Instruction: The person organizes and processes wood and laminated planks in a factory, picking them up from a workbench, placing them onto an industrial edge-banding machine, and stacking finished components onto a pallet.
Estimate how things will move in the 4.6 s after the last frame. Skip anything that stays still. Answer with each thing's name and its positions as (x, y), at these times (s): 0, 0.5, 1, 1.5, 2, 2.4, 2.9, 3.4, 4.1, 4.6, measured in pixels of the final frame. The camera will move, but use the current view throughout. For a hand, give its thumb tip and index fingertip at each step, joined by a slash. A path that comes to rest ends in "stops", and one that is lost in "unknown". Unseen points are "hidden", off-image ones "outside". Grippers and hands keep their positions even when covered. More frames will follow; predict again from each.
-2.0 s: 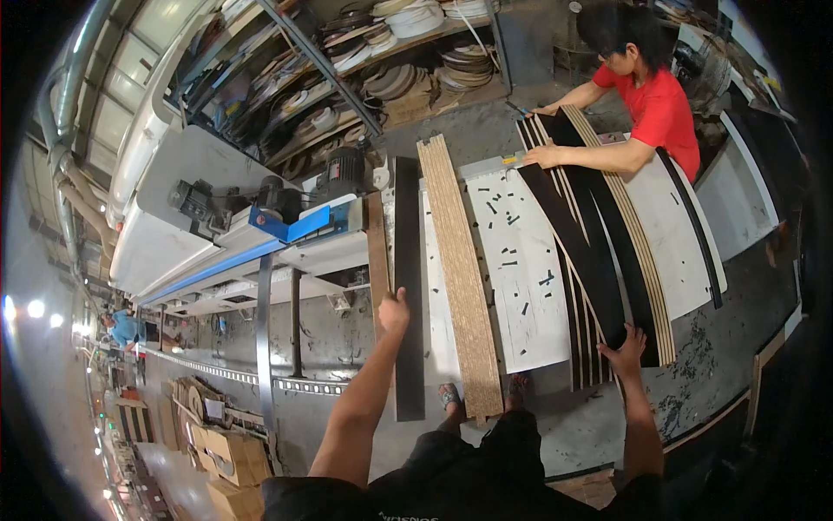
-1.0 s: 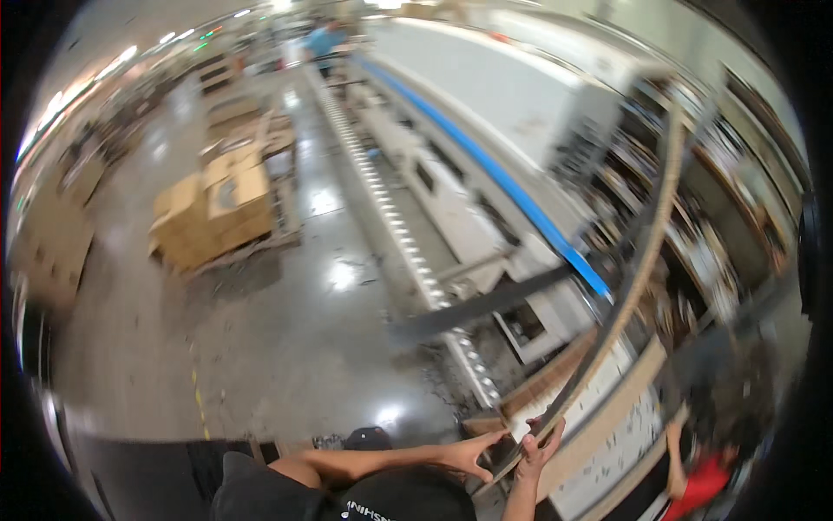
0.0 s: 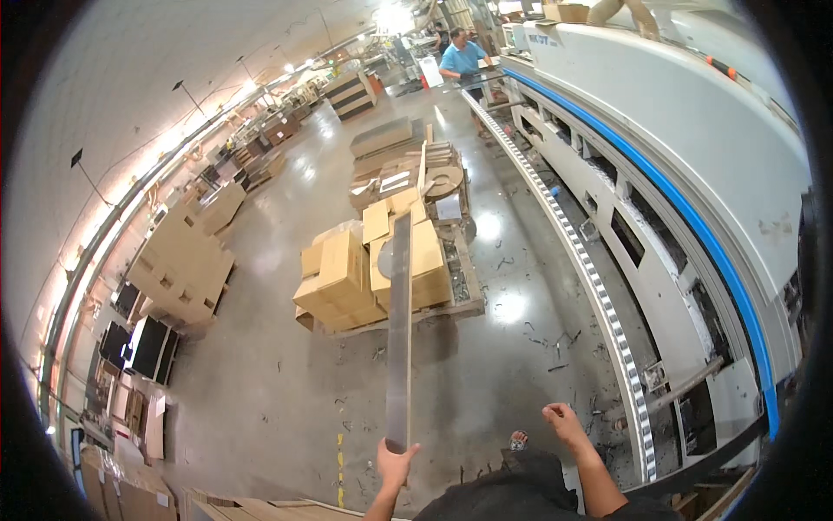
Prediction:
black laminated plank: (400, 326) (388, 300) (377, 217) (396, 225) hidden hidden hidden hidden hidden hidden
black laminated plank: (696, 472) (696, 472) (696, 472) (696, 472) (696, 472) (696, 472) (692, 489) hidden hidden hidden
left hand: (419, 447)/(391, 440) (411, 380)/(389, 387) (391, 263)/(373, 271) (449, 294)/(437, 285) (544, 358)/(551, 354) (621, 447)/(628, 441) (686, 486)/(688, 476) unknown
right hand: (544, 410)/(546, 408) (513, 324)/(520, 319) (531, 334)/(545, 334) (520, 391)/(523, 398) (473, 446)/(470, 453) (480, 496)/(476, 499) (446, 507)/(448, 502) outside unknown

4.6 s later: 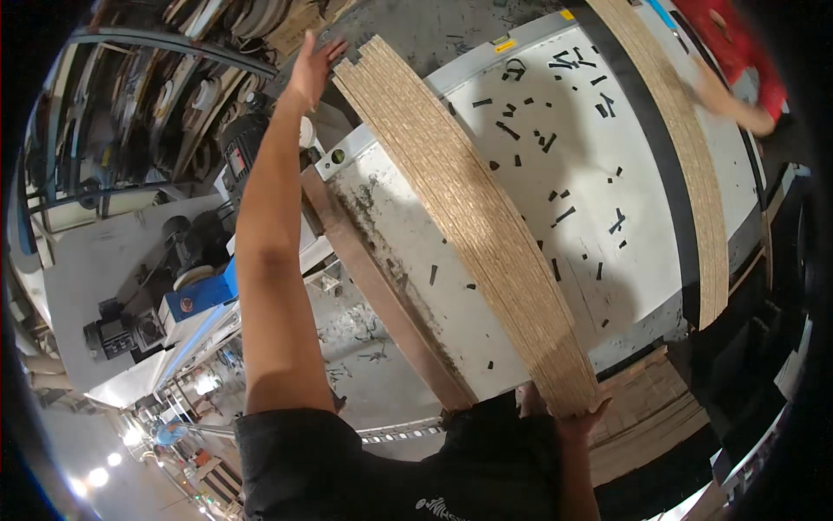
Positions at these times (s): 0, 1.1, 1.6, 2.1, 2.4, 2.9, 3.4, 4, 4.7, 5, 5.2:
stack of planks with raw chipboard edges: (475, 221) (455, 196) (452, 182) (442, 170) (442, 172) (442, 171) (443, 173) (457, 186) stops
left hand: (311, 32)/(341, 39) (342, 20)/(381, 34) (349, 18)/(389, 37) (374, 26)/(401, 41) (373, 25)/(400, 37) (376, 28)/(401, 40) (389, 34)/(404, 51) (400, 11)/(412, 45) (361, 25)/(367, 42) (363, 17)/(373, 34) (375, 12)/(369, 33)
right hand: (612, 401)/(586, 383) (624, 391)/(619, 385) (496, 325)/(557, 279) (504, 325)/(559, 279) (499, 327)/(556, 278) (501, 325)/(558, 280) (504, 331)/(556, 285) (501, 326)/(555, 280) (511, 326)/(560, 281) stops

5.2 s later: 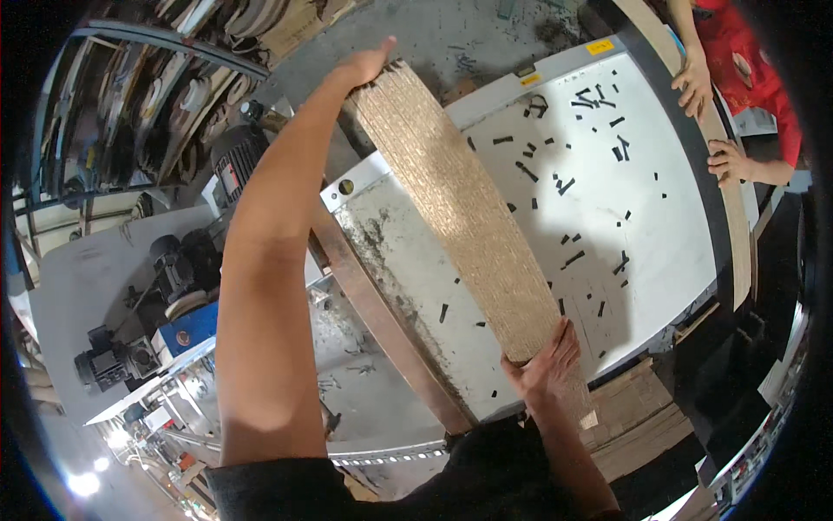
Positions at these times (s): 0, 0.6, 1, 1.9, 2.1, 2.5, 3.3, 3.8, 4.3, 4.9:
stack of planks with raw chipboard edges: (475, 228) (478, 236) (479, 242) (606, 196) (634, 183) (650, 174) (656, 186) (662, 185) (679, 212) (679, 212)
left hand: (393, 26)/(380, 46) (391, 23)/(367, 18) (344, 117)/(335, 122) (604, 210)/(549, 192) (627, 187)/(574, 171) (634, 160)/(586, 144) (509, 430)/(493, 426) (496, 447)/(481, 441) (356, 455)/(367, 447) (339, 452)/(342, 451)
right hand: (513, 355)/(565, 316) (508, 354)/(563, 317) (504, 353)/(559, 314) (610, 295)/(657, 255) (635, 273)/(679, 232) (644, 249)/(684, 213) (639, 235)/(678, 201) (642, 212)/(687, 183) (649, 339)/(660, 325) (610, 390)/(618, 376)

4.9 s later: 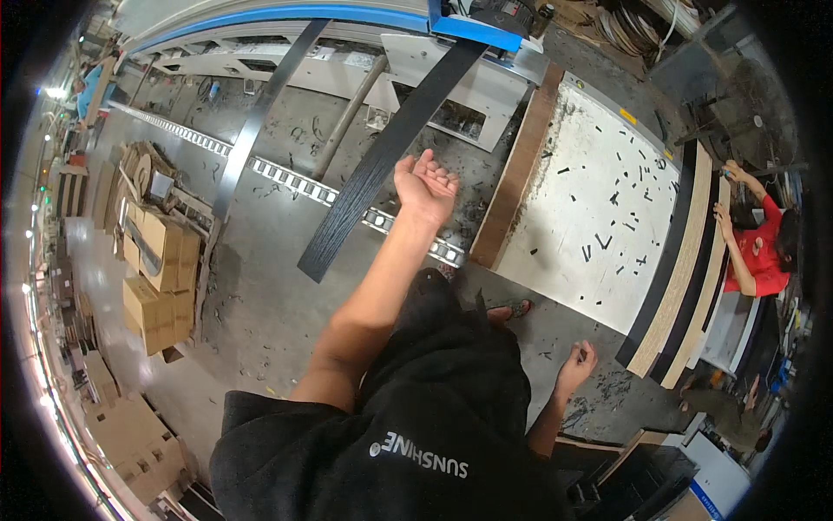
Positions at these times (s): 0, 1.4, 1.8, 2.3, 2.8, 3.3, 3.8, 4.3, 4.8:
black laminated plank: (384, 154) (493, 171) (550, 188) (575, 191) (581, 193) (566, 194) (570, 186) stops
black laminated plank: (263, 107) (263, 107) (263, 107) (263, 107) (263, 107) (418, 113) (482, 158) (584, 191) (634, 216)
left hand: (414, 154)/(427, 153) (437, 257)/(423, 270) (509, 251)/(495, 260) (541, 283)/(527, 278) (564, 290)/(538, 277) (374, 149)/(345, 153) (452, 166)/(430, 164) (536, 179)/(523, 176) (570, 220)/(562, 213)
right hand: (578, 345)/(584, 342) (612, 317)/(617, 311) (592, 315)/(602, 304) (582, 324)/(592, 314) (576, 321)/(591, 313) (553, 351)/(564, 347) (498, 295)/(539, 278) (508, 299)/(546, 274) (509, 304)/(535, 276)

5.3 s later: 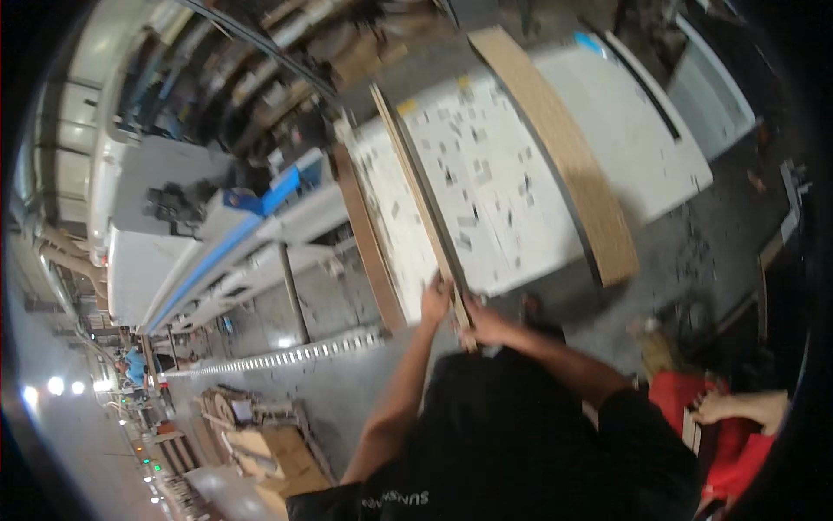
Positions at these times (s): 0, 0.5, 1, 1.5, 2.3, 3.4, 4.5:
left hand: (450, 278)/(440, 268) (469, 358)/(456, 323) (472, 350)/(454, 324) (470, 348)/(451, 323) (464, 342)/(444, 318) (477, 342)/(457, 318) (401, 325)/(382, 318)
right hand: (461, 335)/(466, 296) (480, 353)/(474, 313) (485, 341)/(474, 314) (477, 336)/(471, 325) (462, 333)/(466, 322) (468, 341)/(475, 319) (511, 352)/(524, 337)

